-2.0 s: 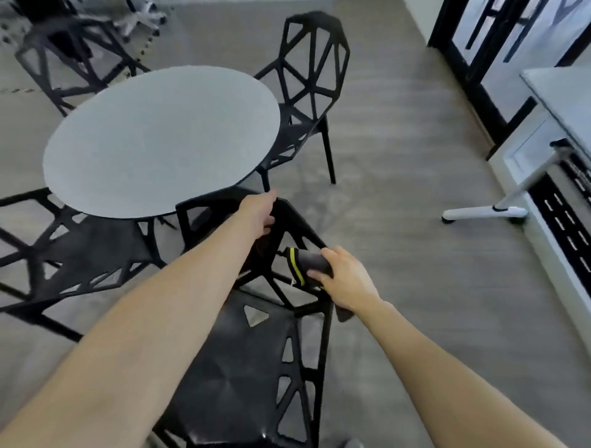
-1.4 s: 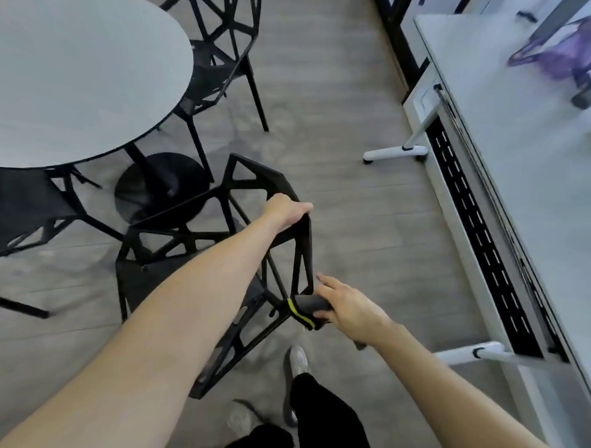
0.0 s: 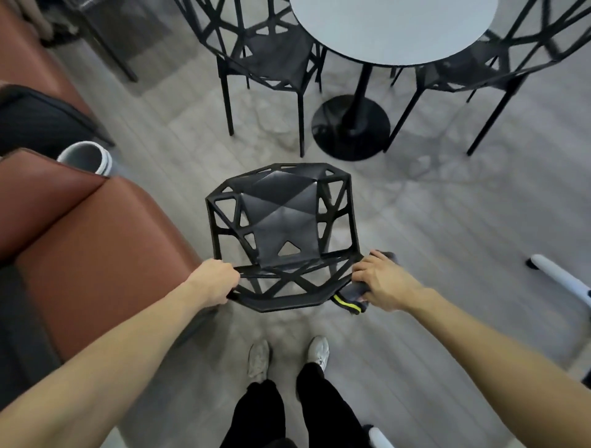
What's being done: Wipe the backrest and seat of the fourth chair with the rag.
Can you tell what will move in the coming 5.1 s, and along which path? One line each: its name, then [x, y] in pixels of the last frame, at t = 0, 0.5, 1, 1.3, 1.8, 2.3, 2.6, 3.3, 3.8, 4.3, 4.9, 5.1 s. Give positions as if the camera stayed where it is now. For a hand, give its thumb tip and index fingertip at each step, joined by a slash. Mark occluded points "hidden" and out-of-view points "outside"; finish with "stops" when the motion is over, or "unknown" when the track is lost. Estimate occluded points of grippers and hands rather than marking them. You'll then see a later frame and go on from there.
gray and yellow rag: [356, 295] [421, 235] [484, 178] [575, 117] outside outside outside outside outside outside outside outside
black lattice chair: [282, 236] [351, 184] [362, 154] [378, 141] stops
left hand: [224, 290]/[224, 286] [300, 199]/[299, 202] [324, 177]/[329, 171] [466, 110]/[464, 105] outside outside outside outside outside outside outside outside
right hand: [361, 300]/[358, 289] [428, 239]/[424, 232] [492, 180]/[496, 178] [575, 125]/[590, 115] outside outside outside outside outside outside outside outside

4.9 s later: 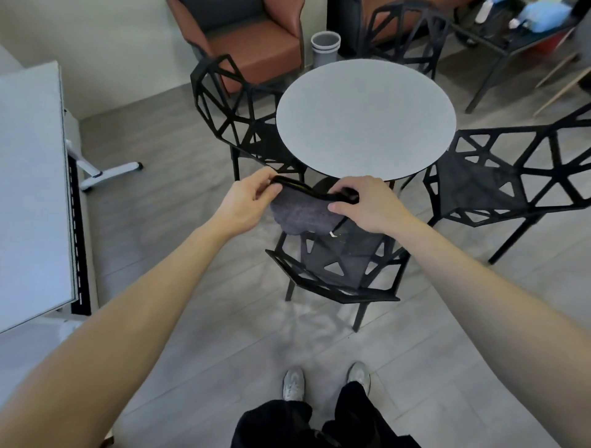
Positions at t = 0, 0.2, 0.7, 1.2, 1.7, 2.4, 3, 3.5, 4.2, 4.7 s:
gray and yellow rag: [307, 209] [293, 261] [311, 287] [327, 288] [353, 299] [360, 235] [333, 296] [332, 295] [337, 304] [362, 300]
left hand: [278, 187]/[281, 189] [261, 244]/[265, 245] [248, 269]/[258, 257] [261, 284]/[273, 250] [264, 287]/[272, 250] [288, 312]/[294, 277] [290, 307]/[300, 266] [290, 308]/[300, 265] [316, 324]/[318, 275] [325, 337]/[323, 280]
right hand: [332, 205]/[328, 197] [314, 265]/[313, 260] [275, 273]/[289, 257] [298, 291]/[305, 287] [352, 316]/[347, 299] [348, 246]/[372, 252] [318, 305]/[334, 290] [326, 307]/[327, 289] [336, 319]/[332, 292] [365, 315]/[354, 296]

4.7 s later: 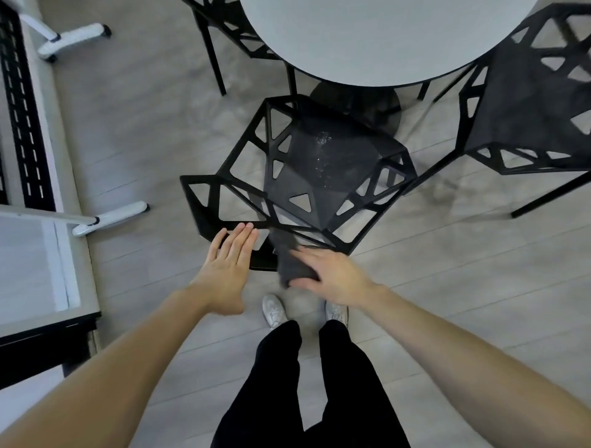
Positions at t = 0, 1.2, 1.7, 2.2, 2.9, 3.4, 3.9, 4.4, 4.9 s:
gray and yellow rag: [294, 260] [324, 255] [332, 252] [260, 229] [259, 214] [239, 212] [219, 216] [245, 219] [244, 166]
left hand: [237, 295]/[249, 227] [249, 234]/[219, 221] [231, 235]/[202, 226] [175, 240]/[156, 233] unknown
right hand: [286, 283]/[288, 252] [346, 260]/[318, 247] [340, 258]/[322, 246] [265, 233]/[249, 217] [267, 210]/[251, 197] [253, 220]/[234, 207] [221, 229]/[215, 213] [233, 209]/[236, 207] [232, 151]/[248, 146]

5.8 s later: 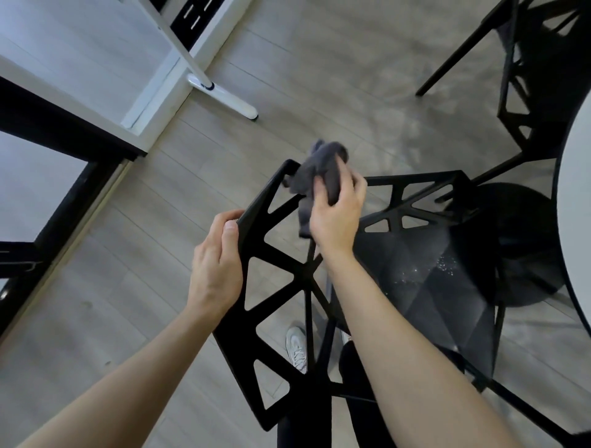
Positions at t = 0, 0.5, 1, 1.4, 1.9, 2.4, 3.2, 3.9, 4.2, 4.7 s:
gray and yellow rag: [317, 180] [352, 205] [340, 186] [322, 284] [291, 283] [283, 267] [318, 299] [312, 351] [315, 335] [314, 389]
left hand: [226, 222]/[247, 216] [238, 220]/[244, 215] [237, 220]/[248, 224] [226, 223]/[245, 228] [225, 226]/[245, 226] [226, 224]/[246, 224] [218, 228]/[230, 220] [222, 312]/[226, 283] [220, 310]/[224, 282] [227, 304]/[223, 271]
right hand: [317, 179]/[331, 159] [354, 202]/[365, 180] [333, 197]/[343, 171] [320, 283]/[322, 260] [299, 297]/[292, 268] [293, 280]/[285, 249] [337, 307]/[324, 272] [337, 382]/[310, 347] [333, 357]/[312, 323] [326, 416]/[307, 376]

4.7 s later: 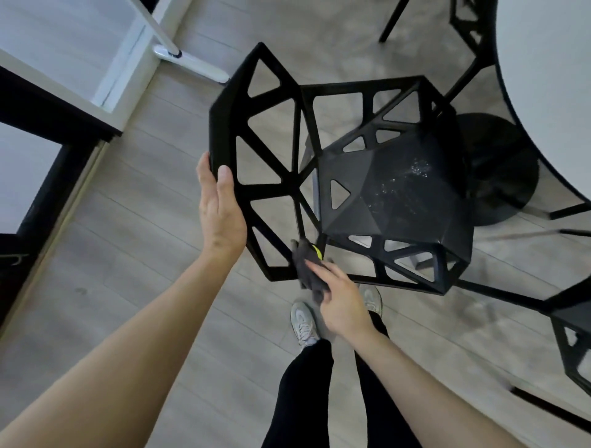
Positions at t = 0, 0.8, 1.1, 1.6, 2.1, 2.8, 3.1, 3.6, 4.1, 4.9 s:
gray and yellow rag: [310, 268] [373, 283] [338, 282] [278, 229] [340, 104] [286, 90] [288, 100] [276, 91] [285, 93] [280, 89]
black lattice chair: [344, 185] [348, 189] [311, 181] [255, 170] stops
left hand: [219, 170]/[211, 151] [282, 251]/[287, 273] [208, 216]/[217, 231] [269, 243]/[272, 239] [320, 107]/[323, 95] [229, 75]/[234, 91] [242, 80]/[241, 110] [236, 75]/[233, 107] [229, 72]/[226, 102] [215, 65]/[213, 96]
right hand: [324, 289]/[303, 257] [381, 288]/[387, 262] [346, 284]/[345, 263] [292, 229]/[290, 215] [346, 91]/[357, 81] [278, 84]/[291, 82] [278, 83]/[292, 90] [266, 74]/[275, 77] [280, 81]/[290, 81] [276, 78]/[288, 78]

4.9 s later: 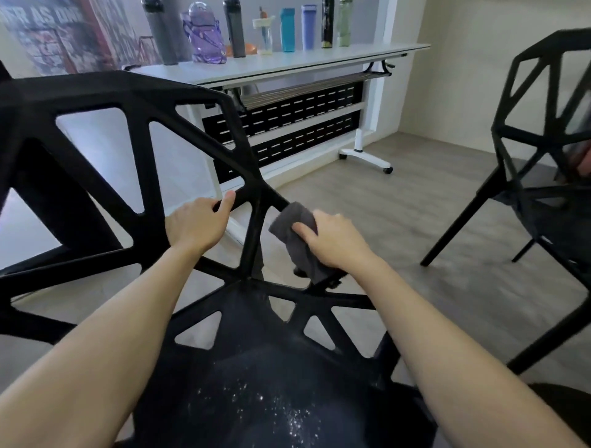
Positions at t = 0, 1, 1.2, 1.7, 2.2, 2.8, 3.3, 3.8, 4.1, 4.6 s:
gray and yellow rag: [300, 240] [371, 284] [374, 293] [372, 297] [393, 273] [321, 241] [247, 190] [234, 230] [247, 191] [168, 246]
left hand: [232, 190]/[216, 226] [309, 265]/[301, 276] [305, 257]/[297, 268] [305, 256]/[298, 269] [306, 261]/[301, 272] [218, 262]/[226, 248] [188, 257]/[174, 238] [132, 250]/[128, 258] [118, 258]/[127, 258] [115, 253]/[135, 241]
right hand: [299, 224]/[314, 232] [369, 265]/[379, 273] [372, 288]/[387, 289] [360, 305]/[394, 281] [397, 257]/[403, 262] [325, 262]/[303, 239] [251, 171]/[255, 160] [239, 220]/[242, 215] [254, 180]/[255, 178] [184, 260]/[165, 237]

